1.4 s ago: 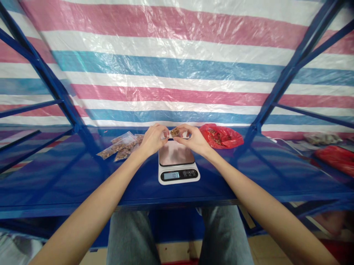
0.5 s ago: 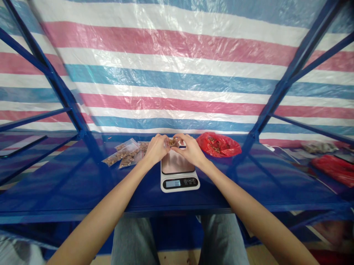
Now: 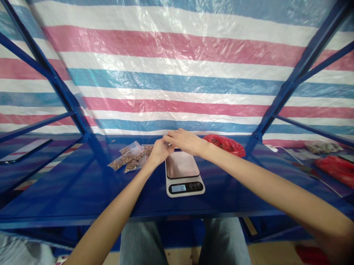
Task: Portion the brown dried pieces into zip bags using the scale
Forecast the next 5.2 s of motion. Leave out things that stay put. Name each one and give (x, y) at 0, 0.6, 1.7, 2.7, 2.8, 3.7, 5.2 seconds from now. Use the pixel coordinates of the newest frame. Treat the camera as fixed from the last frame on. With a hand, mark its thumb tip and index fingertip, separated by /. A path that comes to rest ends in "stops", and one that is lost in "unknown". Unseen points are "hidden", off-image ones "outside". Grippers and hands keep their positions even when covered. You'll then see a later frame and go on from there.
small clear plastic cup: (189, 149) (200, 154) hidden hidden hidden (200, 155) (200, 155)
clear zip bag of brown pieces: (168, 146) (171, 148) (179, 147) (177, 150) (177, 148) (173, 141) (153, 149)
left hand: (173, 148)/(174, 146) (174, 136)/(178, 131) (182, 141)/(180, 142) (178, 136)/(177, 143) (177, 136)/(176, 142) (171, 130)/(172, 133) (147, 145)/(148, 146)
right hand: (173, 144)/(165, 144) (200, 156)/(201, 157) (184, 135)/(185, 142) (180, 138)/(179, 142) (180, 139)/(180, 142) (174, 129)/(177, 136) (191, 139)/(189, 143)

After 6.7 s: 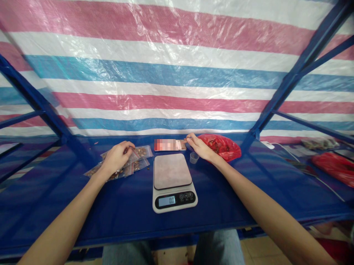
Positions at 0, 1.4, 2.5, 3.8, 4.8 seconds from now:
left hand: (131, 149)/(135, 149) (131, 149)/(135, 150) (132, 149)/(135, 149) (129, 148)/(135, 144) (131, 145)/(136, 141)
right hand: (187, 139)/(187, 141) (166, 130)/(167, 133) (191, 140)/(189, 144) (207, 129)/(207, 132) (209, 155)/(205, 151)

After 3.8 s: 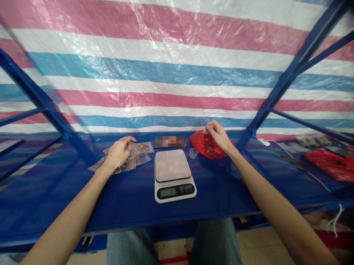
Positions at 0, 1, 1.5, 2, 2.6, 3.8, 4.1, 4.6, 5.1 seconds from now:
right hand: (206, 126)/(206, 129) (208, 151)/(204, 148) (205, 147)/(202, 149) (202, 145)/(198, 148) (197, 144)/(195, 145) (200, 158)/(201, 160) (194, 150)/(193, 151) (193, 161)/(195, 163) (203, 141)/(198, 140)

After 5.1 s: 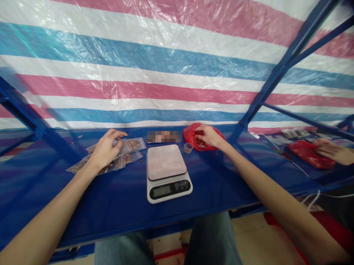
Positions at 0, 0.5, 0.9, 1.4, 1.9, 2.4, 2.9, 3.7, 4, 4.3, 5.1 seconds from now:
right hand: (198, 135)/(193, 134) (195, 132)/(189, 129) (196, 133)/(189, 131) (196, 131)/(189, 131) (203, 126)/(199, 127) (186, 140)/(184, 139) (187, 139)/(185, 137) (190, 145)/(189, 145) (186, 148)/(184, 147) (186, 155)/(185, 156) (210, 134)/(205, 134)

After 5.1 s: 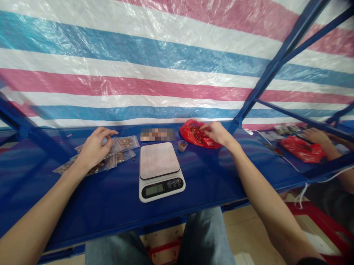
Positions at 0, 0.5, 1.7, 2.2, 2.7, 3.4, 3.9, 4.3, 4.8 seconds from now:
right hand: (204, 131)/(198, 131) (194, 132)/(186, 128) (183, 141)/(179, 146) (187, 133)/(184, 134) (192, 130)/(188, 130) (199, 130)/(193, 132) (201, 127)/(196, 130) (200, 127)/(197, 129) (201, 126)/(198, 127)

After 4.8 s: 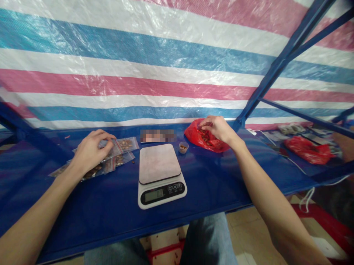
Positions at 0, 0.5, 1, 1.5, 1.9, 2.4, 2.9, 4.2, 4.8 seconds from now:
left hand: (113, 142)/(117, 142) (112, 141)/(115, 141) (111, 141)/(115, 140) (111, 141)/(115, 140) (112, 141)/(116, 140) (128, 153)/(127, 141) (125, 144)/(126, 136) (119, 148)/(121, 136) (124, 149)/(126, 137)
right hand: (203, 127)/(199, 128) (185, 134)/(184, 132) (180, 143)/(179, 139) (185, 145)/(182, 143) (186, 146)/(182, 143) (187, 142)/(185, 140) (184, 137)/(185, 138) (182, 149)/(176, 140) (183, 133)/(178, 132)

